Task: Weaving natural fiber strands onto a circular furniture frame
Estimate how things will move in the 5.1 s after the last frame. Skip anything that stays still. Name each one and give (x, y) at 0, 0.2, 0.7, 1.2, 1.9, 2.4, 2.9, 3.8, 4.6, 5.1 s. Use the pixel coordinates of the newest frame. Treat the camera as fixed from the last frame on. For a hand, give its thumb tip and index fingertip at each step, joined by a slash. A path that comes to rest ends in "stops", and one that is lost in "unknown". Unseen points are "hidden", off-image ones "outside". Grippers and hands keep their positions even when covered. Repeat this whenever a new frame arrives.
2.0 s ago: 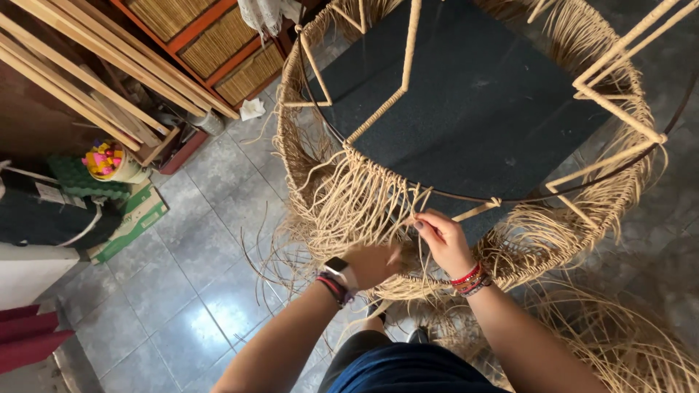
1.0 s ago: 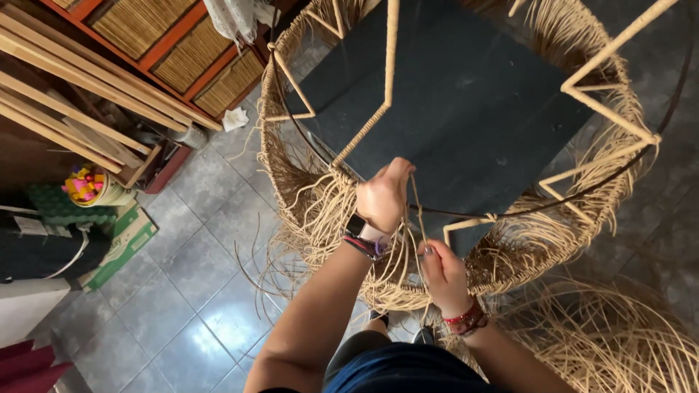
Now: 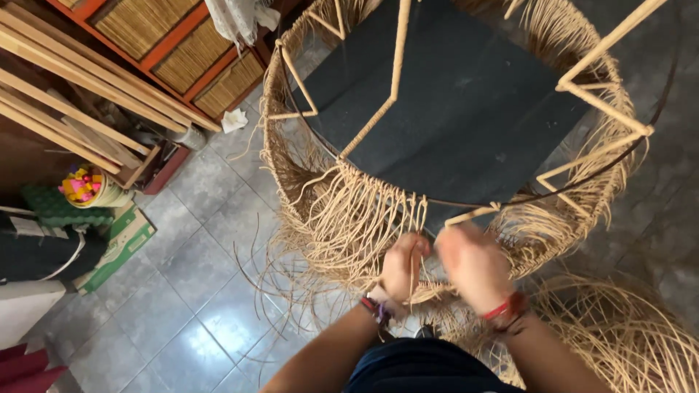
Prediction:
left hand: (418, 244)/(429, 251) (411, 243)/(426, 223) (372, 271)/(360, 260) (529, 353)/(547, 352) outside outside outside outside outside outside
right hand: (439, 248)/(439, 245) (424, 202)/(420, 195) (435, 219)/(431, 198) (567, 381)/(568, 365) outside outside outside outside outside outside

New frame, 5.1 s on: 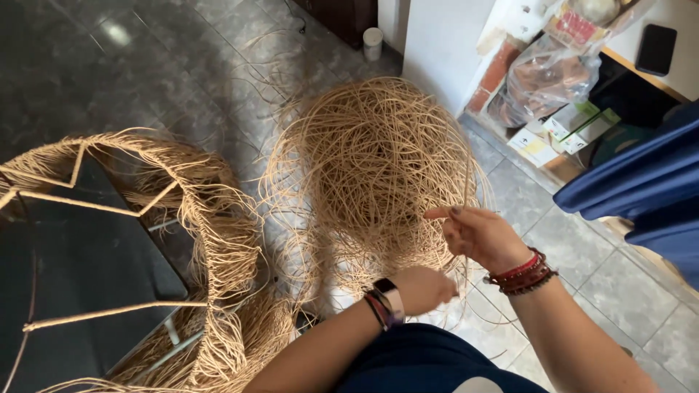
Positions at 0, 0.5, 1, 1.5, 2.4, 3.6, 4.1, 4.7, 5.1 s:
tan fiber strand: (463, 262) (497, 236) (465, 243) (447, 270) (457, 250) (425, 245) (402, 249) (425, 251) (417, 245)
left hand: (453, 295)/(452, 296) (418, 226)/(424, 220) (400, 195)/(415, 194) (434, 241)/(443, 238) (440, 240)/(449, 231) (380, 216)/(400, 205) (372, 219)/(384, 197) (404, 261)/(408, 265) (363, 266)/(359, 270)
right hand: (452, 212)/(435, 220) (500, 257)/(478, 271) (480, 265)/(481, 293) (487, 240)/(461, 247) (464, 257)/(466, 285) (442, 271)/(434, 292) (427, 278)/(420, 293) (450, 261)/(442, 265) (464, 246)/(467, 252)

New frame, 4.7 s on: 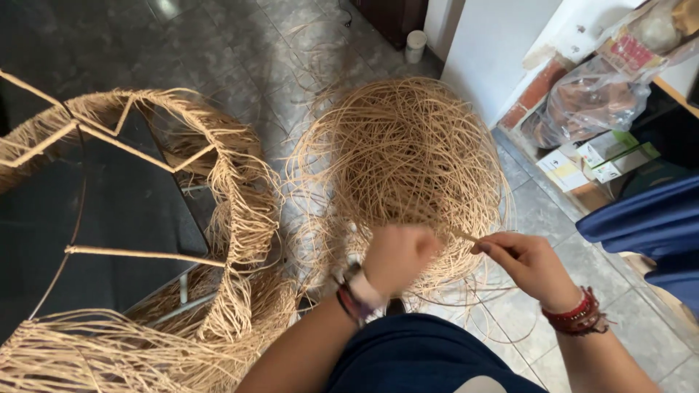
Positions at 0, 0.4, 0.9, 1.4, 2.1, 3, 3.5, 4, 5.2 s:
tan fiber strand: (459, 234) (452, 227) (345, 256) (238, 292) (102, 349) (105, 337) (93, 315) (87, 314) (104, 280)
left hand: (439, 238)/(441, 244) (396, 238)/(391, 243) (315, 282)/(325, 284) (227, 341)/(230, 344) outside outside (85, 358)/(86, 347) (63, 362)/(66, 350) (140, 287)/(141, 286)
right hand: (481, 248)/(471, 252) (499, 234)/(499, 242) (374, 249)/(380, 247) (258, 275)/(273, 273) (117, 312)/(115, 311) (99, 308)/(104, 310) (104, 270)/(99, 286) (112, 270)/(112, 281) (123, 278)/(111, 286)

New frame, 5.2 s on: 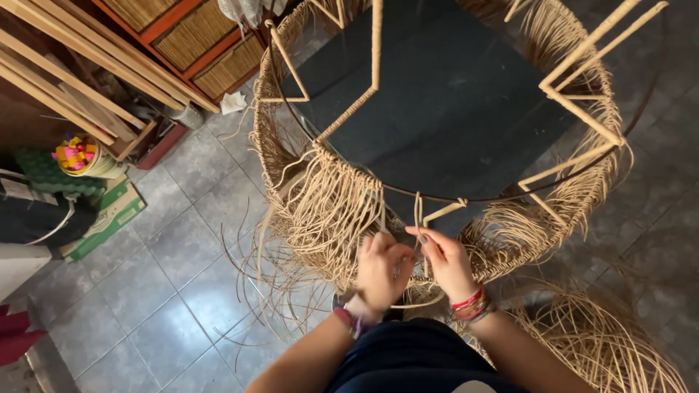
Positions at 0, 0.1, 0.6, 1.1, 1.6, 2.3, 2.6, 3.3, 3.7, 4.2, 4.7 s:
tan fiber strand: (418, 216) (420, 216) (425, 218) (411, 222) (405, 220) (396, 217) (397, 215) (394, 212) stops
left hand: (416, 255)/(416, 255) (415, 254)/(416, 253) (423, 211)/(415, 206) (393, 258)/(404, 260) (424, 237)/(428, 243) (413, 288)/(400, 306) (417, 279)/(407, 286) (403, 246)/(407, 255) (407, 290)/(405, 292) (407, 261)/(407, 270) (394, 252)/(397, 263)
right hand: (426, 242)/(415, 231) (427, 246)/(414, 237) (431, 228)/(426, 224) (419, 231)/(417, 229) (411, 226)/(407, 230) (395, 221)/(390, 225) (396, 223)/(390, 226) (394, 219)/(390, 224) stops

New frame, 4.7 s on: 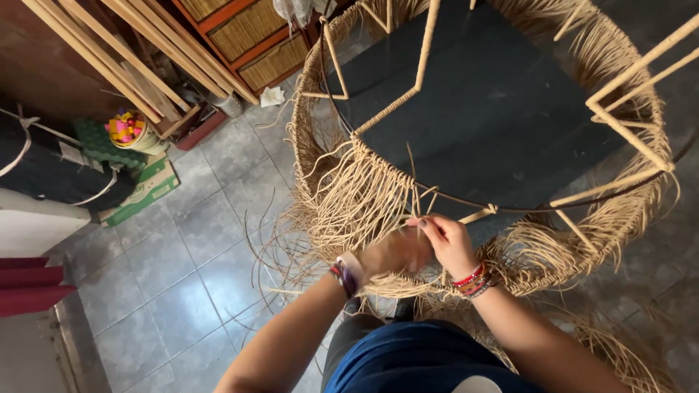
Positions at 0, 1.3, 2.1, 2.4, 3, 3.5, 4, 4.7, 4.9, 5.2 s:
tan fiber strand: (417, 207) (432, 192) (423, 219) (404, 209) hidden hidden hidden hidden hidden hidden
left hand: (412, 252)/(414, 263) (433, 151)/(424, 158) (416, 243)/(426, 252) (382, 271)/(397, 257) (392, 298)/(381, 302) outside outside outside outside outside
right hand: (417, 215)/(410, 221) (440, 240)/(431, 232) (442, 226)/(444, 220) (417, 189)/(416, 183) (448, 304)/(456, 280) outside outside outside outside outside

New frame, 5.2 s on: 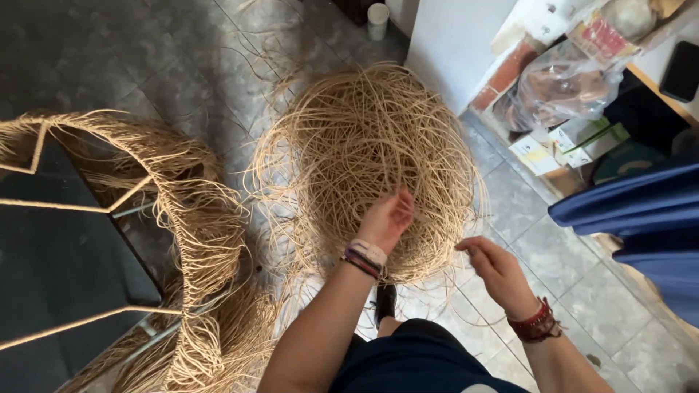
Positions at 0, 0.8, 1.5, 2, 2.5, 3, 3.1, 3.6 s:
tan fiber strand: (437, 231) (453, 236) (468, 285) (467, 256) (479, 250) (480, 273) (481, 268) (483, 241)
left hand: (398, 195)/(407, 195) (442, 220)/(452, 224) (461, 266)/(455, 265) (413, 236)/(415, 193) (427, 215)/(464, 227) (468, 274)/(458, 284) (478, 284)/(475, 300) (480, 223)/(495, 233)
right hand: (469, 250)/(457, 246) (471, 238)/(460, 244) (467, 272)/(442, 251) (470, 257)/(463, 262) (481, 269)/(473, 277) (470, 221)/(447, 229) (461, 214)/(444, 228) (492, 253)/(474, 259)

